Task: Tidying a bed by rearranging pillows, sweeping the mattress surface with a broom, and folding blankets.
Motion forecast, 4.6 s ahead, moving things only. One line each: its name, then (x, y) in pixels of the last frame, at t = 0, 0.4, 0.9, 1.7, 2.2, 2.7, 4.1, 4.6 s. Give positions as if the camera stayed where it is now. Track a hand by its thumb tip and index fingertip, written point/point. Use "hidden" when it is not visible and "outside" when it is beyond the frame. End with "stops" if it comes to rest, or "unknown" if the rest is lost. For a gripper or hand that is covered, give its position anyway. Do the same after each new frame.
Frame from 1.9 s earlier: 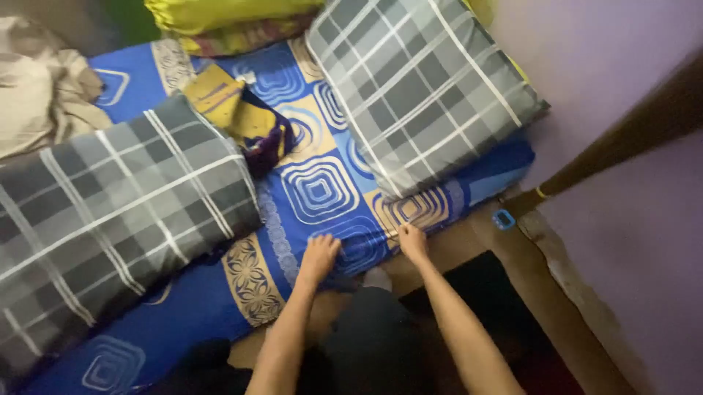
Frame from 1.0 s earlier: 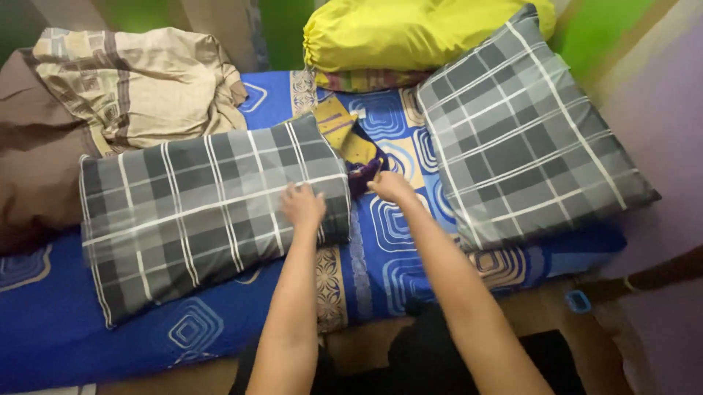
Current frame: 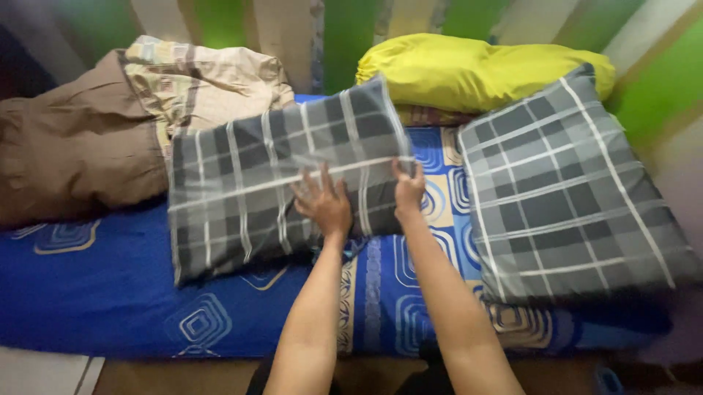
grey plaid pillow: (291, 181) (379, 180) (374, 180) (367, 180) (366, 182) (477, 178) (522, 181) (533, 178)
left hand: (340, 180)/(323, 165) (363, 217)/(346, 208) (368, 198)/(338, 204) (335, 192)/(323, 203) (329, 196)/(307, 211) (420, 197)/(401, 193) (486, 214)/(463, 198) (539, 242)/(516, 207)
right hand: (395, 156)/(407, 157) (447, 283)/(455, 287) (452, 215)/(472, 233) (500, 193)/(499, 222) (458, 215)/(461, 208) (572, 253)/(564, 229) (526, 218)/(542, 198) (632, 243)/(637, 257)

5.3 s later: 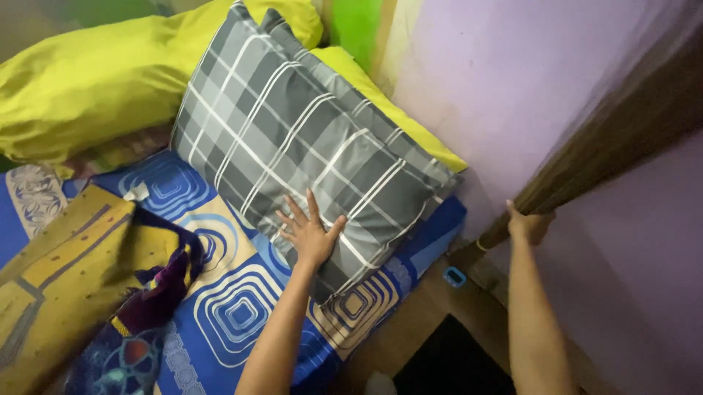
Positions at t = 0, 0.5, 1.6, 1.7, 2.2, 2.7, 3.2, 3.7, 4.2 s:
brown stick broom: (604, 143) (615, 175) (258, 284) (295, 233) (243, 326) (220, 277) (247, 258) (243, 264) (140, 304)
left hand: (347, 218)/(309, 191) (334, 224)/(305, 198) (243, 273)/(256, 280) (245, 273)/(260, 279) (270, 246)/(240, 257) (216, 202)/(207, 200) (195, 256)/(212, 252) (152, 274)/(145, 275) (181, 336)/(137, 318)
right hand: (508, 203)/(553, 212) (558, 207)/(599, 209) (337, 313)/(340, 273) (345, 282)/(358, 243) (301, 351)/(304, 307) (305, 372)/(324, 336) (326, 314)/(334, 276) (310, 316)/(323, 284) (269, 352)/(286, 305)

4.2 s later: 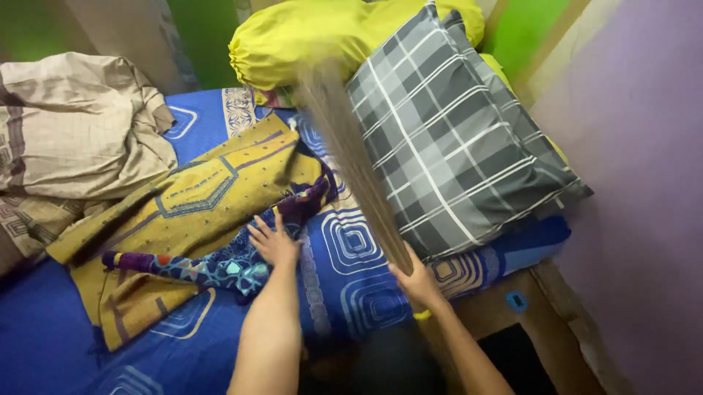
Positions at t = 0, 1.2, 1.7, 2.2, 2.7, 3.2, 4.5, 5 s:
brown stick broom: (360, 176) (342, 185) (297, 148) stops
yellow and blue prayer mat: (203, 219) (203, 224) (218, 222) (212, 215) (208, 214) (208, 207) (249, 243) (290, 249)
left hand: (300, 243)/(279, 216) (245, 207)/(232, 211) (182, 276)/(192, 250) (147, 271)/(144, 268) (200, 264)/(166, 225) (168, 243)/(182, 214) (238, 224)/(205, 203) (182, 270)/(141, 252)
right hand: (382, 266)/(398, 242) (369, 254)/(386, 231) (311, 225)/(306, 209) (317, 191)/(315, 197) (282, 197)/(259, 187) (273, 200)/(252, 194) (332, 188)/(340, 168) (379, 183)/(401, 167)

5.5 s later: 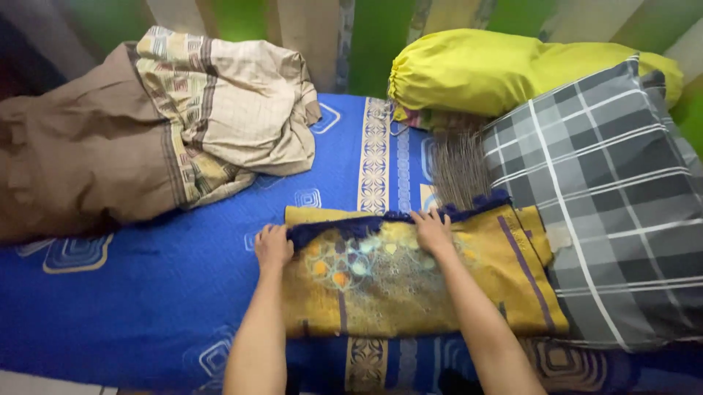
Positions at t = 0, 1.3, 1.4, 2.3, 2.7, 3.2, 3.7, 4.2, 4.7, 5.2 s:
yellow and blue prayer mat: (412, 272) (403, 274) (403, 274) (418, 272) (343, 268) (371, 270) stops
left hand: (287, 242)/(286, 230) (323, 213)/(321, 182) (338, 221)/(339, 196) (302, 228)/(296, 227) (235, 217)/(230, 216) (336, 276)/(330, 242) (367, 329)/(366, 313) (339, 242)/(337, 225) (314, 226)/(320, 219) (336, 241)/(315, 222)
right hand: (417, 226)/(410, 214) (450, 211)/(462, 194) (409, 220)/(422, 207) (320, 255)/(325, 236) (257, 299)/(260, 268) (329, 232)/(335, 227) (350, 215)/(357, 220) (367, 233)/(373, 225) (322, 295)/(320, 277) (330, 262)/(348, 245)

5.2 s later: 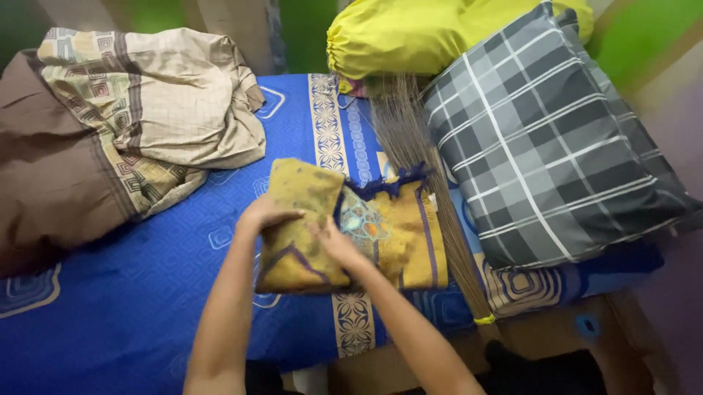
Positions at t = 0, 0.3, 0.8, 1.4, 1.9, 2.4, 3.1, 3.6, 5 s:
yellow and blue prayer mat: (349, 233) (380, 222) (402, 228) (395, 238) (389, 261) (590, 288) outside outside outside
left hand: (309, 213)/(285, 200) (375, 187)/(359, 194) (427, 226)/(425, 209) (359, 225)/(354, 237) (360, 253)/(358, 252) (510, 262)/(512, 257) outside/(666, 381) (701, 384)/(647, 355) (576, 328)/(572, 303)
right hand: (308, 234)/(321, 215) (397, 193)/(378, 202) (429, 216)/(443, 223) (428, 215)/(434, 226) (423, 244)/(423, 254) (702, 311)/(636, 295) outside outside (642, 393)/(668, 393)

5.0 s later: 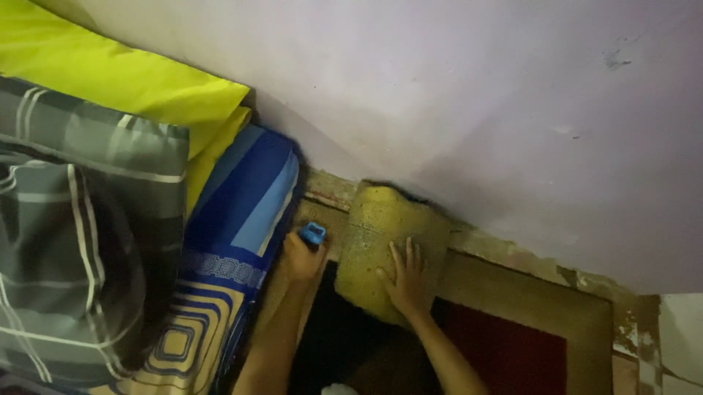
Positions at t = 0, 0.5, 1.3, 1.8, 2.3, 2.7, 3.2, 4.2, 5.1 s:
small blue digital timer: (313, 234) (322, 221) (317, 225) (317, 225) (317, 225) (317, 225) (317, 225) (317, 225) hidden
left hand: (320, 247)/(296, 233) (332, 226)/(304, 218) (351, 238)/(336, 237) (387, 264)/(382, 240) (344, 295)/(324, 277) (246, 368)/(214, 347) outside outside outside
right hand: (378, 269)/(391, 242) (379, 270)/(392, 244) (379, 269)/(391, 242) (392, 263)/(408, 236) (384, 280)/(404, 261) (273, 336)/(294, 298) outside outside outside

